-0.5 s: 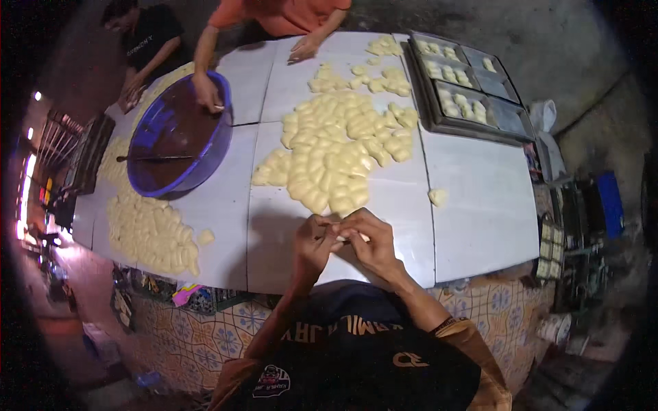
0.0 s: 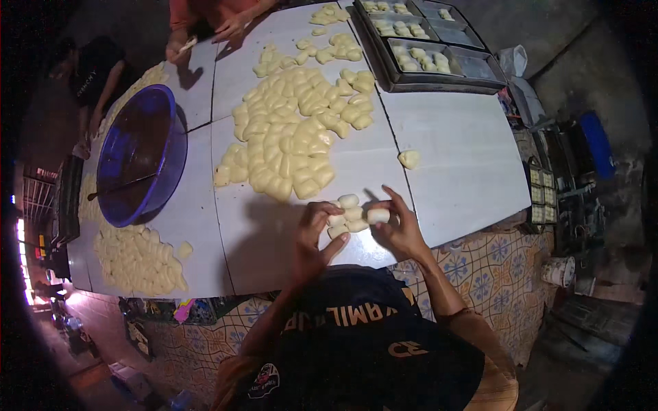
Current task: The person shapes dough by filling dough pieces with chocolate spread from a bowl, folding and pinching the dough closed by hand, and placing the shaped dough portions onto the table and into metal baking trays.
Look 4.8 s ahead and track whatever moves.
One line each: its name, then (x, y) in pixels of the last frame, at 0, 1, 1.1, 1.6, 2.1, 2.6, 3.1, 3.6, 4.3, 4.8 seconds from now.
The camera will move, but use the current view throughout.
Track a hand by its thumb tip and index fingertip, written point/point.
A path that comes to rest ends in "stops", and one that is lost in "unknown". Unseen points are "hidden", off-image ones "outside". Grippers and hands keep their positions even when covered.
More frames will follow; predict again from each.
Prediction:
small filled dough bun: (377, 216) (377, 212) (377, 212) (377, 212) (377, 212) (377, 212) (377, 212) (371, 202) hidden hidden
pale dough piece: hidden (293, 193) (288, 191) (176, 157) (256, 179) (297, 213) (352, 245) (335, 230) hidden hidden
pale dough piece: hidden hidden hidden hidden hidden hidden hidden hidden (326, 194) (251, 187)
left hand: (344, 231)/(338, 210) (258, 205)/(278, 187) (246, 204)/(276, 182) (153, 117)/(171, 135) (196, 169)/(250, 162) (289, 214)/(292, 207) (362, 252)/(362, 219) (296, 216)/(285, 199) (327, 203)/(322, 182) (181, 217)/(236, 179)
right hand: (375, 227)/(379, 189) (263, 206)/(263, 173) (262, 209)/(263, 167) (251, 185)/(252, 143) (263, 176)/(255, 177) (296, 211)/(288, 193) (355, 239)/(339, 221) (382, 205)/(369, 190) (325, 193)/(324, 171) (262, 222)/(254, 184)

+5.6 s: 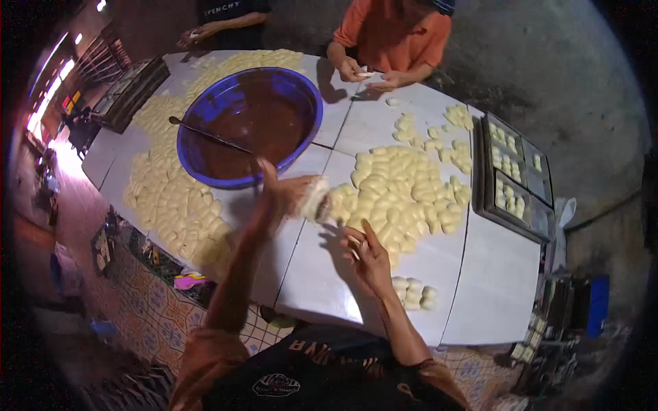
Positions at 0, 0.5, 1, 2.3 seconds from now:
pale dough piece: (317, 200) (368, 291) (393, 304) hidden
left hand: (258, 159)/(317, 173) (362, 294)/(362, 277) (394, 310)/(398, 290) (411, 250)/(398, 243)
right hand: (361, 239)/(361, 218) (376, 293)/(379, 284) (398, 308)/(410, 286) (413, 282)/(397, 268)

